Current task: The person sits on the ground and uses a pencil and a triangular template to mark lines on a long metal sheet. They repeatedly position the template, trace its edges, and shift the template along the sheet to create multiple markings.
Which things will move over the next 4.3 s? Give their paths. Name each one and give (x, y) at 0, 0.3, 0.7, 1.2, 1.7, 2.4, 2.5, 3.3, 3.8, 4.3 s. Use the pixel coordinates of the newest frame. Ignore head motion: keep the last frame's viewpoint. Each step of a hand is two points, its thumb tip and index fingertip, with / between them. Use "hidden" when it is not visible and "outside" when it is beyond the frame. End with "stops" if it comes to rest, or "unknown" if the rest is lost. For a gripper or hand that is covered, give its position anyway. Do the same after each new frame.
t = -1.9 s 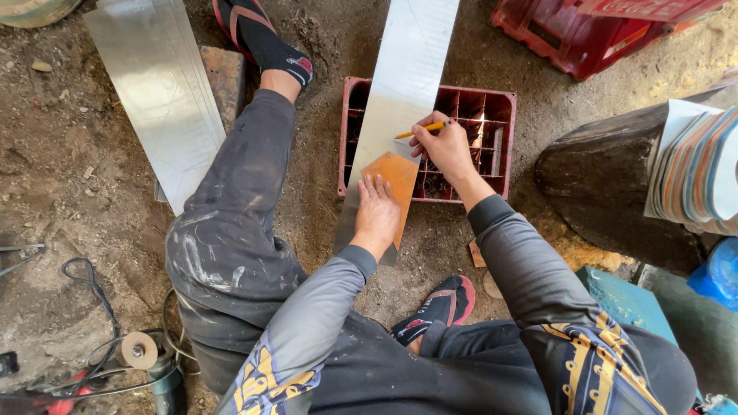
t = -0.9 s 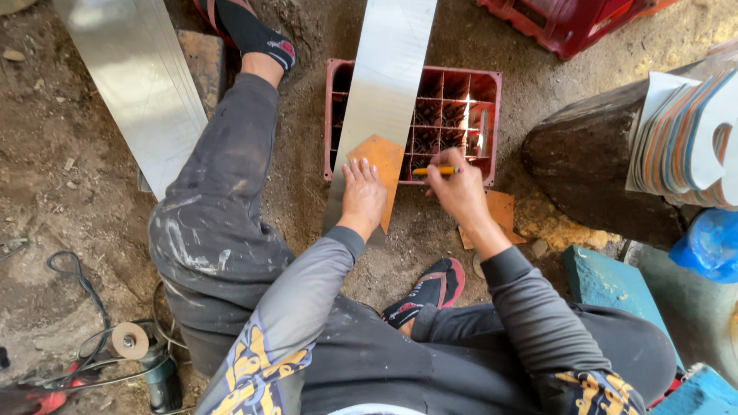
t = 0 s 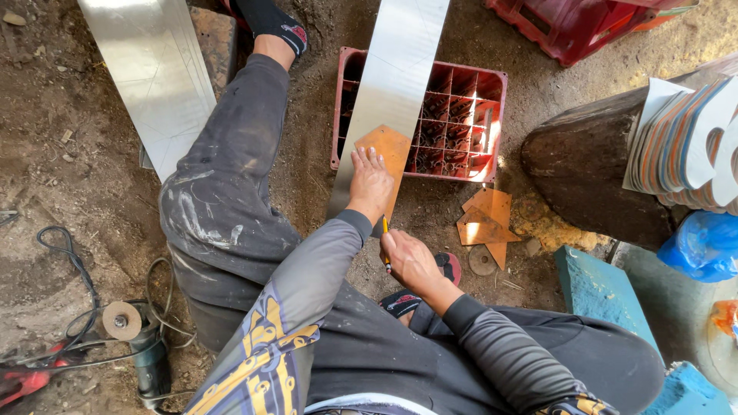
yellow pencil: (386, 242) (383, 243) (409, 241) (407, 202) (590, 262) (659, 284) (647, 272) (510, 234) (506, 236) (502, 238)
long metal sheet: (391, 86) (391, 86) (391, 86) (389, 84) (373, 100) (381, 112) (382, 114) (388, 105) (387, 109) (394, 100)
large orange kite-shaped template: (385, 159) (385, 159) (385, 172) (388, 159) (539, 186) outside (735, 251) (734, 244) stops
left hand: (379, 179)/(379, 154) (378, 181)/(378, 155) (378, 190)/(374, 157) (347, 182)/(337, 183) (348, 203)/(336, 215) (359, 213)/(343, 203) (358, 213)/(343, 202) (364, 192)/(352, 220) (365, 198)/(355, 208) (382, 202)/(372, 202)
right hand: (387, 254)/(391, 249) (384, 252)/(387, 243) (402, 234)/(415, 244) (400, 205)/(406, 210) (574, 238)/(562, 242) (698, 269)/(690, 271) (682, 252)/(675, 253) (496, 241)/(513, 238) (481, 244)/(521, 238) (487, 246)/(493, 249)

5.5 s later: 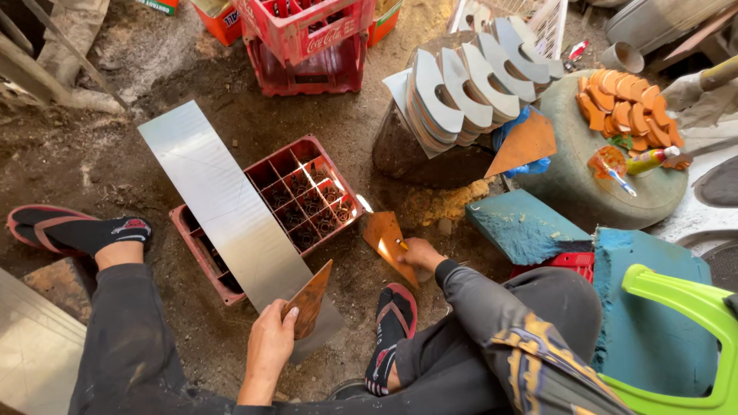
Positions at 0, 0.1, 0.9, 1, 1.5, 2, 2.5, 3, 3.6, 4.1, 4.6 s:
yellow pencil: (402, 246) (406, 242) (524, 199) (529, 201) (539, 198) (521, 200) (556, 203) (629, 328) (597, 357) (356, 263) (326, 237)
large orange kite-shaped template: (526, 144) (526, 144) (526, 144) (529, 154) (534, 151) (535, 152) (591, 155) (661, 248) (640, 339) (616, 371) hidden
narrow orange kite-shaped template: (308, 302) (308, 302) (304, 303) (304, 303) (301, 301) (298, 298) (295, 303) (294, 303) (296, 296) (284, 270) (289, 235)
wide orange kite-shaped template: (387, 241) (395, 242) (525, 162) (530, 161) (539, 154) (539, 156) (590, 158) (658, 253) (643, 343) (616, 368) hidden
left hand: (294, 309)/(289, 309) (294, 309)/(289, 309) (287, 309)/(281, 306) (285, 309)/(280, 307) (284, 306)/(280, 306) (283, 304)/(279, 304) (283, 305)/(278, 301) (283, 304)/(275, 302) (284, 304)/(280, 302) (271, 281)/(276, 280) (242, 265)/(244, 261)
right hand: (397, 257)/(403, 246) (403, 259)/(407, 251) (521, 166)/(518, 174) (519, 168)/(516, 178) (527, 157)/(522, 169) (526, 156)/(525, 169) (582, 166)/(576, 175) (639, 291)/(643, 303) (611, 327)/(599, 329) (343, 276)/(347, 268) (304, 234)/(306, 233)

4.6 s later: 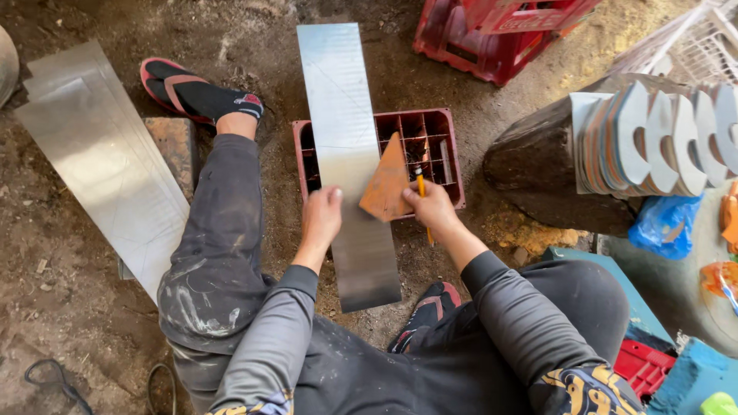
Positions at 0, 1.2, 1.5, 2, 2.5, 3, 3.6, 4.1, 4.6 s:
yellow pencil: (423, 202) (400, 168) (402, 171) stops
long metal sheet: (348, 161) (360, 147) stops
narrow orange kite-shaped template: (387, 184) (375, 163) stops
left hand: (338, 193)/(338, 189) (365, 188)/(359, 163) (362, 188)/(358, 162) stops
right hand: (405, 191)/(404, 190) (389, 167)/(400, 171) (392, 171)/(398, 173) (391, 171)/(397, 173) (390, 171)/(396, 174) (389, 170)/(396, 174) (391, 171)/(394, 167) (392, 174)/(395, 173) (392, 175)/(395, 174)

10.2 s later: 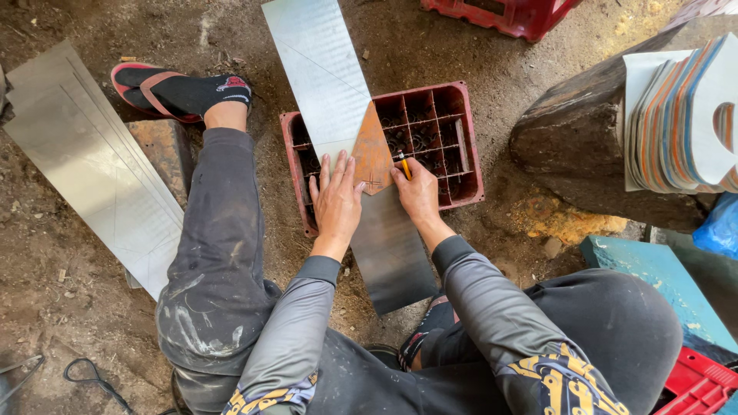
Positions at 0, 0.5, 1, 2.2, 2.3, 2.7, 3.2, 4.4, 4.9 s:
yellow pencil: (406, 168) (406, 168) (404, 169) (402, 167) (401, 167) (403, 170) (408, 173) (424, 179) (407, 194)
left hand: (363, 185)/(351, 159) (362, 185)/(351, 157) (362, 186)/(351, 158) (353, 182)/(351, 142) (350, 171)/(361, 132) (362, 164)/(370, 131) stops
right hand: (394, 168)/(398, 166) (394, 168)/(399, 165) (393, 168)/(398, 166) (391, 169)/(397, 166) (391, 169)/(397, 166) (395, 169)/(398, 164) (397, 175)/(399, 165) (429, 165)/(416, 177) (402, 184)/(401, 194)

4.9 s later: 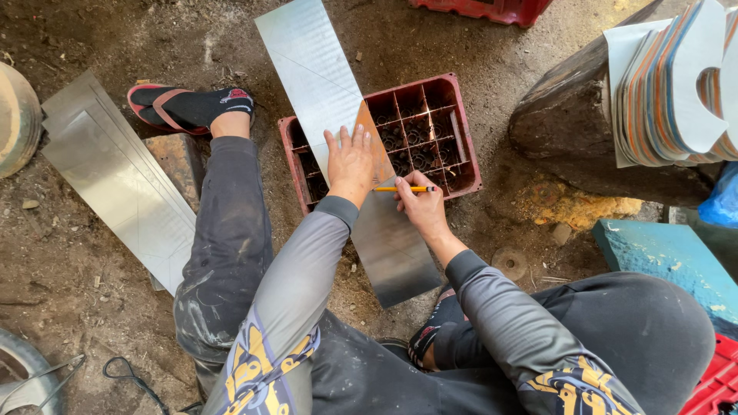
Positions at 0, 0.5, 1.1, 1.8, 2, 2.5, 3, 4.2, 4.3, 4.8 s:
yellow pencil: (405, 189) (416, 166) (407, 167) (407, 166) (408, 167) (409, 168) (408, 167) (416, 189) (408, 200) (397, 200)
right hand: (398, 179)/(399, 189) (402, 167)/(406, 162) (385, 181)/(393, 161) (387, 181)/(393, 161) (387, 182)/(393, 161) (388, 181)/(394, 162) (386, 181)/(393, 161) (410, 182)/(408, 184) (403, 192)/(403, 195) (392, 197)/(393, 200)

